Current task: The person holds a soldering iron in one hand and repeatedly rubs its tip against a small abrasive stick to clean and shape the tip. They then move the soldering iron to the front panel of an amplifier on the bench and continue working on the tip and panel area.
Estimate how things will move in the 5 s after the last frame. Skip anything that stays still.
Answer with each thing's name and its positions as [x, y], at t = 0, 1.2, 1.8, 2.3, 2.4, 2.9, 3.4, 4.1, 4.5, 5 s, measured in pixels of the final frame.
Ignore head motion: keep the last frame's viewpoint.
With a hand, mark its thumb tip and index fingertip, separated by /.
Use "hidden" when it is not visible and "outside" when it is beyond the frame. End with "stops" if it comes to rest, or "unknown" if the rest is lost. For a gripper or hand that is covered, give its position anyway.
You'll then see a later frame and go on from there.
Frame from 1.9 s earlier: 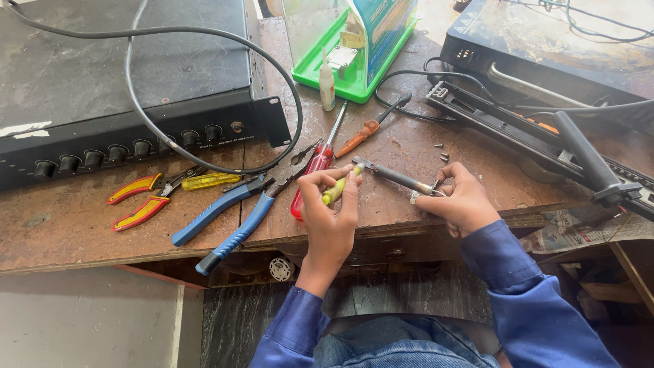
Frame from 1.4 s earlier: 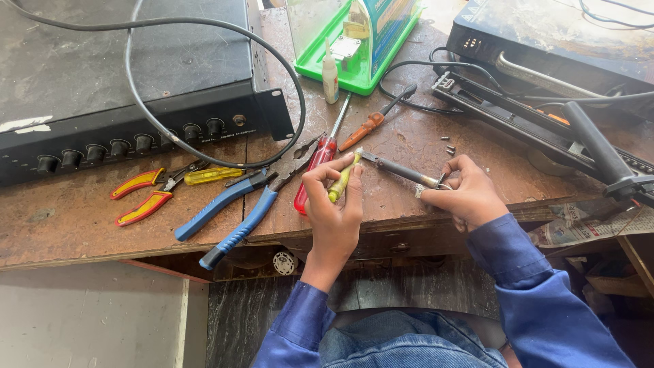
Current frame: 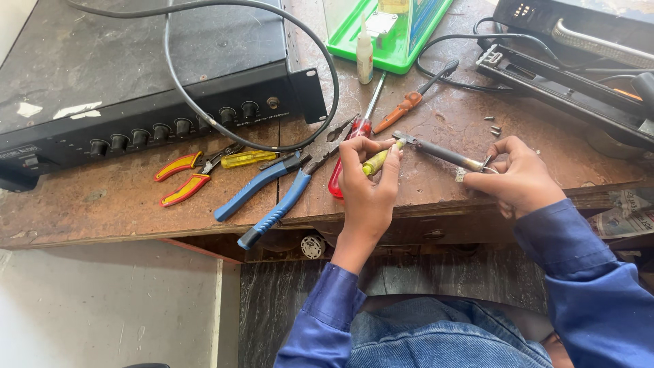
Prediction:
left hand: [395, 149]/[377, 145] [391, 149]/[375, 151] [392, 149]/[380, 156] stops

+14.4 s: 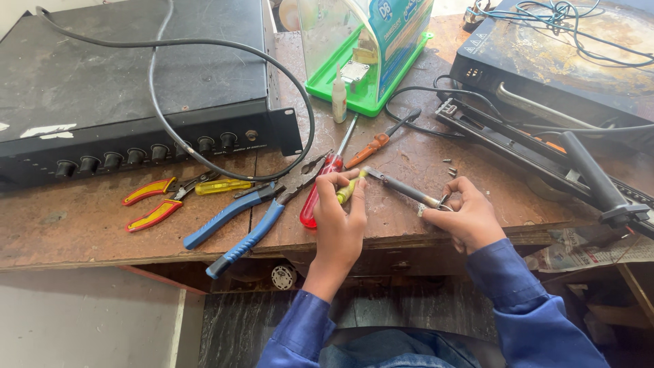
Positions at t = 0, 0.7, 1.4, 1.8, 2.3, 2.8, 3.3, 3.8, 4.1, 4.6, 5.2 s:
small yellow stick tool: [348, 189] [353, 190] [354, 201] [350, 191] [356, 197] [351, 200] [349, 191] [347, 190] [353, 194] [351, 193] [347, 192]

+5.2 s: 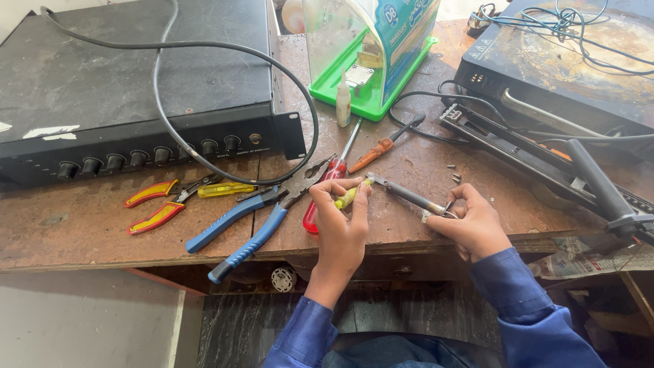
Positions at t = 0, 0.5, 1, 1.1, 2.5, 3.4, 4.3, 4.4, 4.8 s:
right hand: [429, 219]/[446, 205] [429, 219]/[447, 203] [429, 218]/[448, 203] [430, 219]/[448, 204] [431, 221]/[447, 205] [431, 209]/[443, 212] [457, 182]/[447, 220] stops

